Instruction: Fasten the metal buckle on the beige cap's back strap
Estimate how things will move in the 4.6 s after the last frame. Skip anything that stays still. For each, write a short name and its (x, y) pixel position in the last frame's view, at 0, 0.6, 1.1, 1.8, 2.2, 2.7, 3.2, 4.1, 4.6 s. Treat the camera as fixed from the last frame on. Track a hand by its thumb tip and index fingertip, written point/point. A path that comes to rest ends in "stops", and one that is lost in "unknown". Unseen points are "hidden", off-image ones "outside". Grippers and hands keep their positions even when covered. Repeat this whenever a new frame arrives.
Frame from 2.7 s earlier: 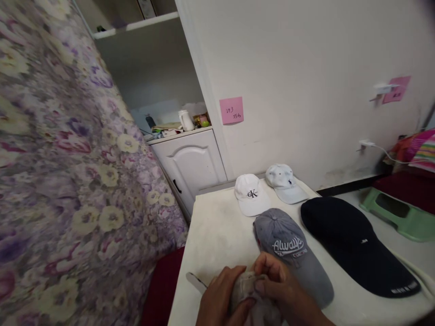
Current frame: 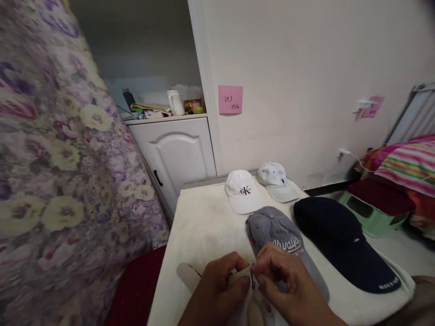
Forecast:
left hand: (255, 278)/(252, 286) (253, 279)/(252, 285) (254, 281)/(251, 286) (253, 286)/(247, 290) (254, 284)/(247, 291) (251, 281)/(244, 290) (248, 282)/(240, 292) (246, 283)/(237, 293) (243, 281)/(237, 291)
right hand: (258, 275)/(256, 279) (261, 282)/(262, 288) (261, 281)/(259, 284) (256, 282)/(259, 280) (253, 281)/(253, 272) (252, 277)/(253, 273) (249, 275)/(253, 276) (255, 286)/(256, 275) (255, 284)/(257, 281)

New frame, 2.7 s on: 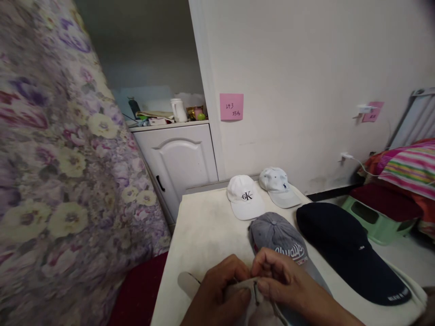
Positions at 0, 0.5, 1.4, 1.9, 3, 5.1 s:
beige baseball cap: (255, 310) (255, 311) (254, 311) (253, 311) (255, 310) (283, 325)
left hand: (255, 290)/(248, 300) (252, 292)/(244, 301) (250, 292)/(241, 303) (247, 290)/(241, 301) (251, 289)/(246, 300) outside
right hand: (255, 286)/(257, 282) (253, 284)/(257, 285) (259, 295)/(260, 284) (259, 294)/(261, 290) (259, 297)/(261, 287) outside/(289, 312)

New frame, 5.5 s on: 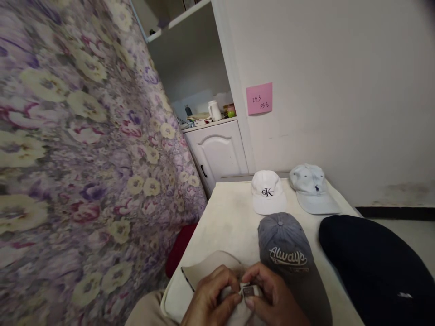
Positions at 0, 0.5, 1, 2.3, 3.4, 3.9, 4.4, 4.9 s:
beige baseball cap: (239, 303) (245, 311) (245, 311) (243, 315) (243, 311) (247, 310) stops
left hand: (242, 293)/(237, 304) (232, 299)/(234, 302) (239, 292)/(242, 298) (238, 306)/(245, 281) unknown
right hand: (250, 308)/(244, 287) (251, 309)/(246, 290) (252, 302)/(248, 288) (251, 295)/(251, 287) (251, 296)/(249, 289) (252, 296)/(256, 288) (251, 295)/(254, 287) (253, 302)/(254, 290)

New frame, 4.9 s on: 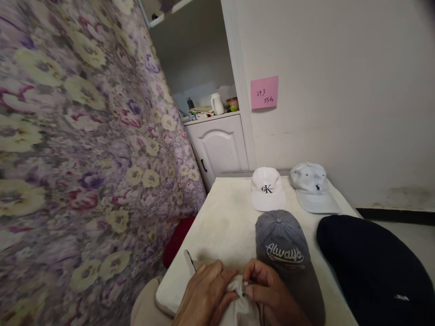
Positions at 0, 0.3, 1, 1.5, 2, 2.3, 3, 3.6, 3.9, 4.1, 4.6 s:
left hand: (236, 292)/(238, 275) (234, 292)/(235, 272) (235, 292)/(236, 273) (236, 290)/(237, 272) (238, 293)/(238, 272) (238, 296)/(239, 277) (238, 293)/(242, 278) (235, 294)/(240, 279) (236, 296)/(241, 280) (237, 295)/(243, 280) (236, 303)/(238, 283)

